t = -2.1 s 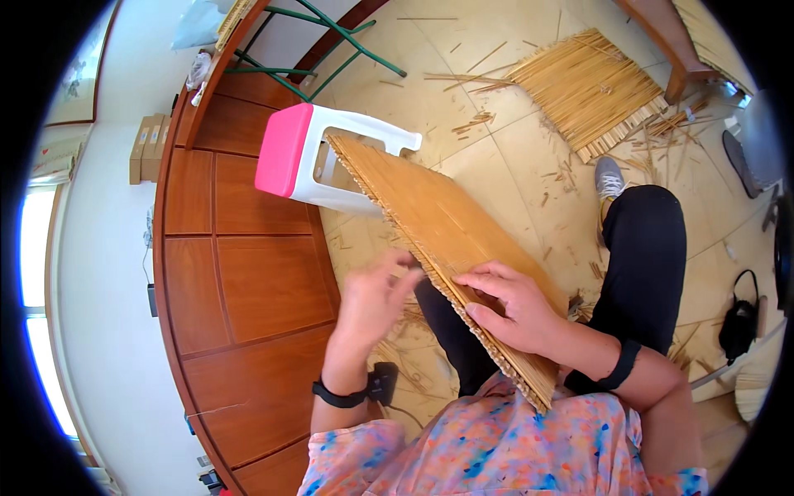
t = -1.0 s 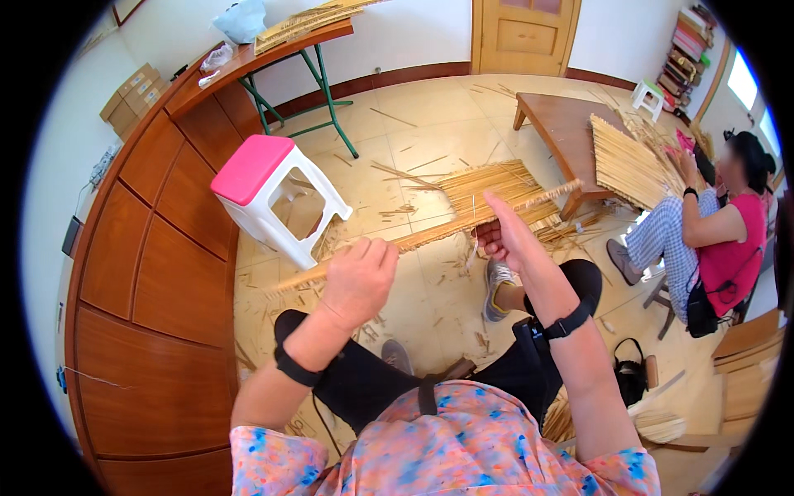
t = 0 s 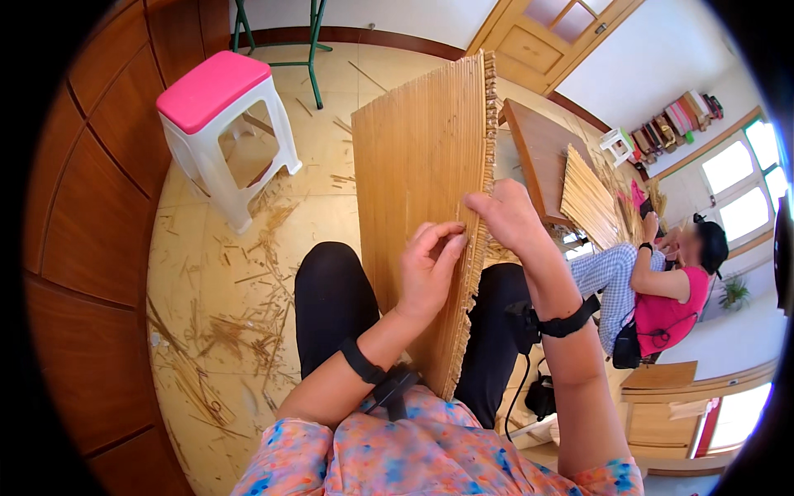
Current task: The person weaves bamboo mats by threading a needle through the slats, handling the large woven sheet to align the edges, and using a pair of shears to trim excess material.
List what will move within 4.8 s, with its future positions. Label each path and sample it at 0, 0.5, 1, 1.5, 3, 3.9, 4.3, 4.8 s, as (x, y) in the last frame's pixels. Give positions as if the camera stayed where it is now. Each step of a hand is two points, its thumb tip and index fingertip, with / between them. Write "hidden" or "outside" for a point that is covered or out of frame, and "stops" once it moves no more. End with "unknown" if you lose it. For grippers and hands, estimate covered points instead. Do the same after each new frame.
large woven bamboo mat: (424, 198) (412, 176) (442, 186) (440, 193) (441, 182) (444, 185) (445, 186) (405, 172)
needle with white thread: hidden (461, 224) (429, 212) (298, 182) (452, 219) (464, 228) (467, 229) (412, 226)
left hand: (461, 240)/(462, 230) (446, 223)/(446, 221) (420, 212)/(423, 208) (285, 183)/(296, 177) (427, 232)/(431, 223) (439, 242)/(445, 231) (443, 244)/(448, 234) (383, 227)/(397, 219)
right hand: (471, 198)/(487, 211) (470, 213)/(483, 216) (467, 244)/(485, 256) (468, 247)/(485, 252) (473, 240)/(485, 240) (477, 248)/(490, 246) (481, 249)/(493, 250) (432, 252)/(441, 226)

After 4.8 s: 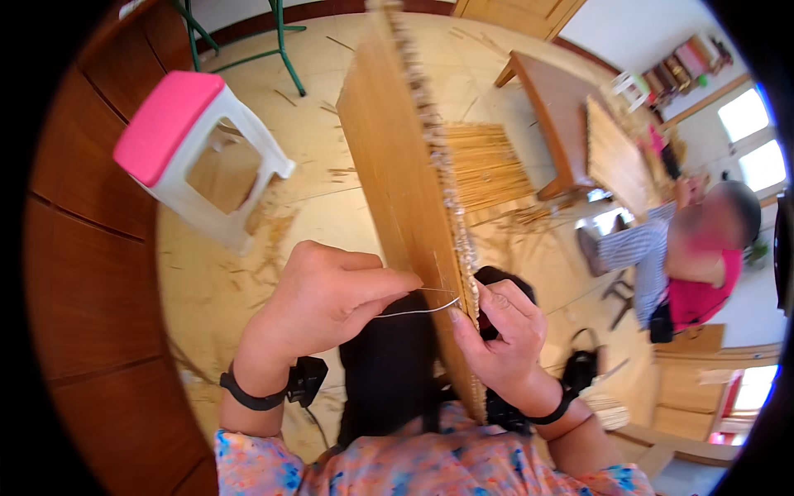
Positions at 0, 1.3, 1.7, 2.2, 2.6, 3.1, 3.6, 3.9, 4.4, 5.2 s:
large woven bamboo mat: (409, 205) (371, 235) (370, 232) (373, 232) (375, 231) (372, 233) (372, 236) (364, 209) (372, 213) (345, 272)
needle with white thread: (429, 290) hidden hidden hidden hidden hidden hidden (335, 365) (346, 346) (379, 325)
left hand: (392, 294)/(409, 285) (316, 335)/(328, 328) (311, 340)/(326, 333) (314, 352)/(330, 335) (321, 351)/(333, 329) (322, 351)/(336, 329) (329, 340)/(336, 329) (334, 325)/(331, 327) (343, 312)/(344, 316) (271, 239)/(279, 236)
right hand: (457, 309)/(467, 279) (395, 340)/(380, 308) (398, 343)/(383, 307) (399, 342)/(386, 305) (401, 342)/(388, 307) (399, 344)/(386, 308) (400, 344)/(387, 308) (393, 363)/(384, 303) (378, 348)/(374, 292) (396, 351)/(384, 316)

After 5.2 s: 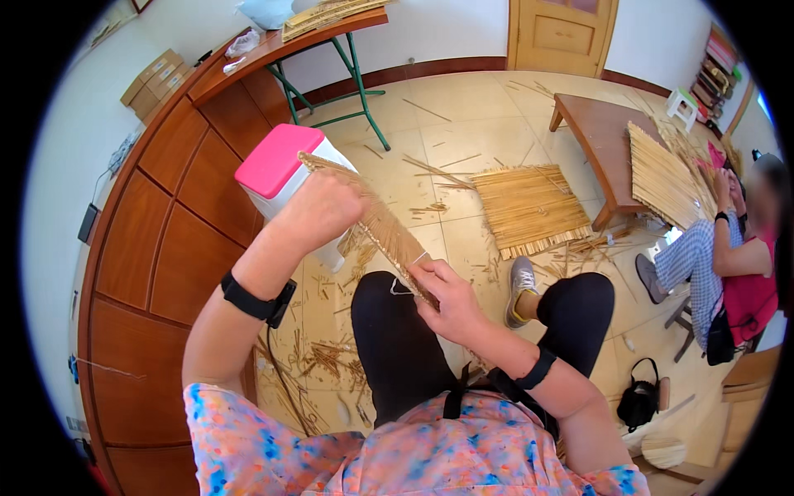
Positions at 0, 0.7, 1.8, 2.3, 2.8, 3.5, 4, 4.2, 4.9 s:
large woven bamboo mat: (387, 233) (476, 178) (480, 250) (477, 246) (459, 241) (475, 250) (466, 252) (448, 253) (441, 252)
needle with white thread: (407, 273) (465, 193) hidden hidden (494, 267) (421, 242) (399, 246) (346, 247) (298, 246)
left hand: (347, 208)/(351, 208) (384, 249)/(372, 250) (508, 265)/(508, 257) (509, 265)/(505, 265) (490, 269)/(485, 266) (423, 243)/(434, 249) (395, 239)/(403, 244) (348, 246)/(357, 249) (291, 244)/(303, 245)
right hand: (421, 302)/(412, 268) (417, 259)/(433, 226) (523, 292)/(522, 279) (517, 265)/(527, 280) (505, 263)/(516, 278) (516, 260)/(527, 275) (499, 267)/(516, 280) (463, 282)/(480, 284) (426, 308)/(438, 291)

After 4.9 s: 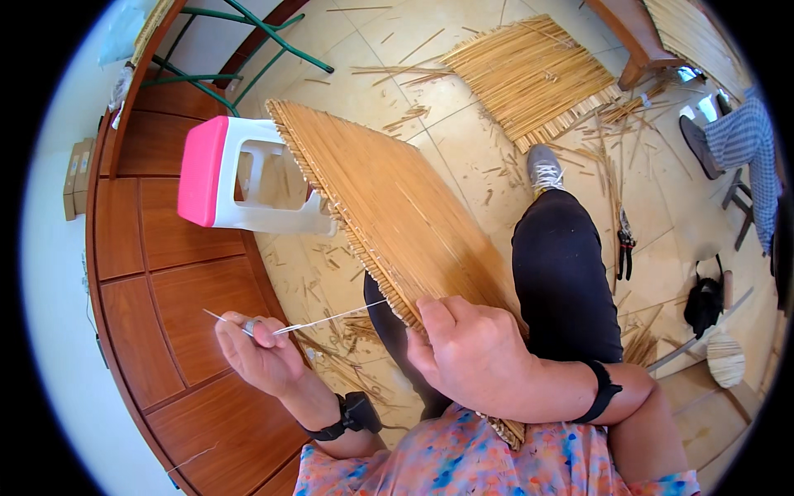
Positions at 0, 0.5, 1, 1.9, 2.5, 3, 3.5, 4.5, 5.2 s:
needle with white thread: (231, 322) (365, 291) (373, 304) (374, 283) (371, 282) (375, 280) (371, 291) stops
left hand: (223, 327)/(236, 318) (341, 300)/(352, 297) (352, 312)/(366, 313) (351, 282)/(362, 277) (363, 287)/(374, 287) (367, 286)/(375, 285) (351, 284)/(362, 282) (359, 286)/(372, 287) (351, 293)/(364, 292)
right hand: (419, 337)/(429, 308) (420, 326)/(422, 285) (418, 333)/(411, 289) (410, 281)/(411, 278) (397, 274)/(398, 274) (416, 287)/(408, 275) (431, 325)/(402, 292) (424, 310)/(391, 262) (449, 327)/(414, 291)

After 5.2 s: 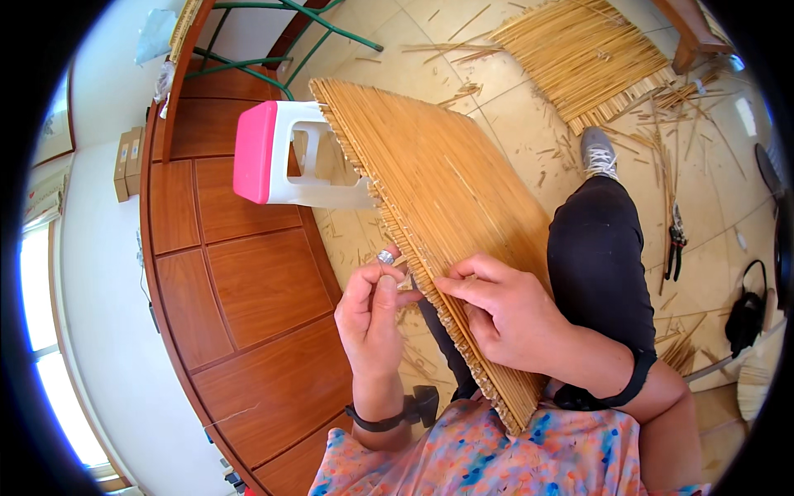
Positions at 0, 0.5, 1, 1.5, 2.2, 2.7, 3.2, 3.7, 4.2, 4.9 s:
large woven bamboo mat: (447, 217) (446, 218) (449, 219) (502, 226) (507, 207) (515, 199) (509, 198) (506, 199) (483, 200) (441, 237)
needle with white thread: (402, 272) (407, 273) (412, 274) (371, 317) (505, 248) (524, 260) (526, 255) (514, 259) (502, 262) (424, 281)
left hand: (384, 274)/(396, 274) (402, 284)/(410, 285) (394, 277)/(407, 277) (335, 299)/(349, 289) (492, 262)/(486, 262) (502, 277)/(508, 258) (504, 274)/(509, 256) unknown
right hand: (475, 314)/(443, 276) (469, 310)/(434, 272) (448, 313)/(461, 259) (563, 279)/(563, 254) (563, 258)/(574, 239) (576, 268)/(579, 254) (569, 270)/(572, 255) (564, 271)/(568, 256) (541, 275)/(545, 256) (465, 330)/(448, 292)

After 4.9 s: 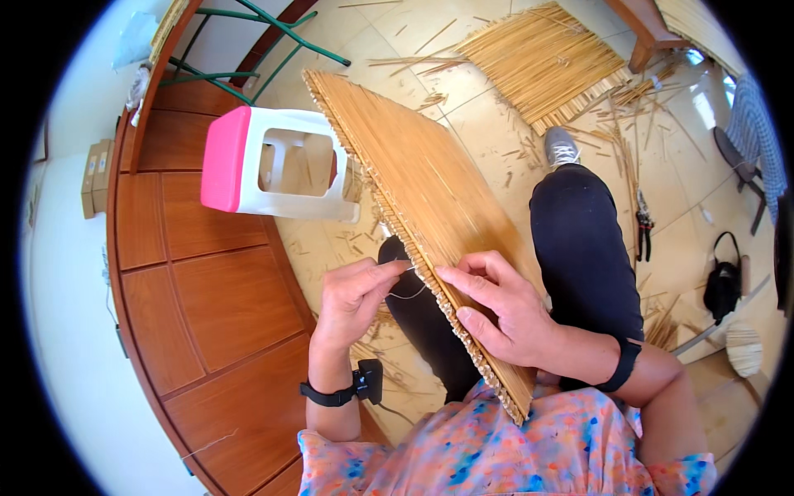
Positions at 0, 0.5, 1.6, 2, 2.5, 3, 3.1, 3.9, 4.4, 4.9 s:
needle with white thread: (413, 269) (401, 285) (397, 285) (394, 283) (395, 284) (394, 281) (395, 281) (399, 277) (381, 279) (399, 280)
left hand: (394, 279)/(404, 265) (390, 285)/(400, 274) (385, 289)/(391, 279) (384, 289)/(388, 281) (381, 297)/(388, 283) (389, 302)/(382, 273) (389, 302)/(384, 272) (383, 286)/(381, 284) (357, 274)/(359, 275) (357, 284)/(352, 262)
right hand: (464, 311)/(444, 271) (457, 328)/(442, 274) (451, 333)/(435, 277) (451, 334)/(434, 279) (456, 330)/(434, 274) (460, 326)/(446, 269) (461, 325)/(447, 270) (466, 323)/(451, 271) stops

